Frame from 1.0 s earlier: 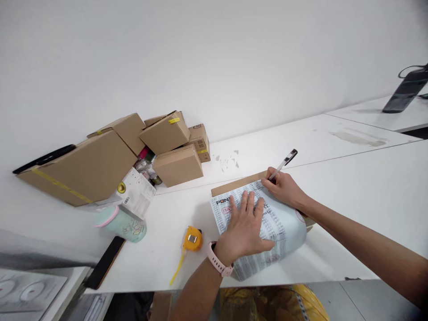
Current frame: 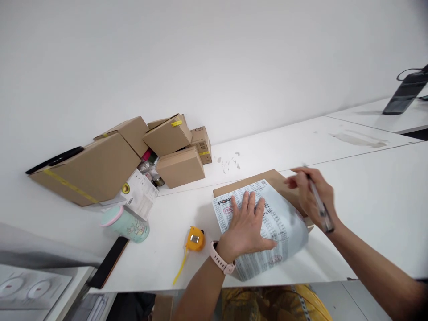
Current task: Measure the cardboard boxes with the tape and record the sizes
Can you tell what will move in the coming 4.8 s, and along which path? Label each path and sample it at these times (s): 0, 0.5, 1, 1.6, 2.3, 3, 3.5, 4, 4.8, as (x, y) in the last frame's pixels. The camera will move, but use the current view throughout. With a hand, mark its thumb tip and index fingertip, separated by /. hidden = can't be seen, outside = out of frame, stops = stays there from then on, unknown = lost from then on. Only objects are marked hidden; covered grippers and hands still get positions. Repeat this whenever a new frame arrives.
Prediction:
black and clear pen: (320, 204) (371, 271) outside (339, 230) (312, 232) stops
light blue printed paper sheet: (269, 228) (292, 251) (378, 248) (368, 250) (360, 250) stops
yellow tape measure: (195, 239) (195, 239) (195, 239) (195, 239) (199, 234) (205, 250) (188, 210) (196, 202) (194, 203)
flat cardboard box with yellow tape: (273, 180) (273, 180) (273, 180) (273, 180) (273, 180) (273, 180) (273, 180) (273, 180) (252, 207)
left hand: (284, 244)/(263, 199) (276, 232)/(255, 194) (239, 237)/(237, 217) (233, 231)/(231, 212) (208, 234)/(202, 226) (205, 258)/(208, 225) (187, 203)/(192, 197) (196, 196)/(201, 189) (195, 197)/(204, 195)
right hand: (298, 175)/(295, 175) (321, 240)/(335, 244) (419, 245)/outside (343, 221)/(325, 207) (357, 312)/(344, 299) (333, 211)/(327, 228) (291, 183)/(295, 196) (282, 188)/(278, 197) (274, 181)/(278, 188)

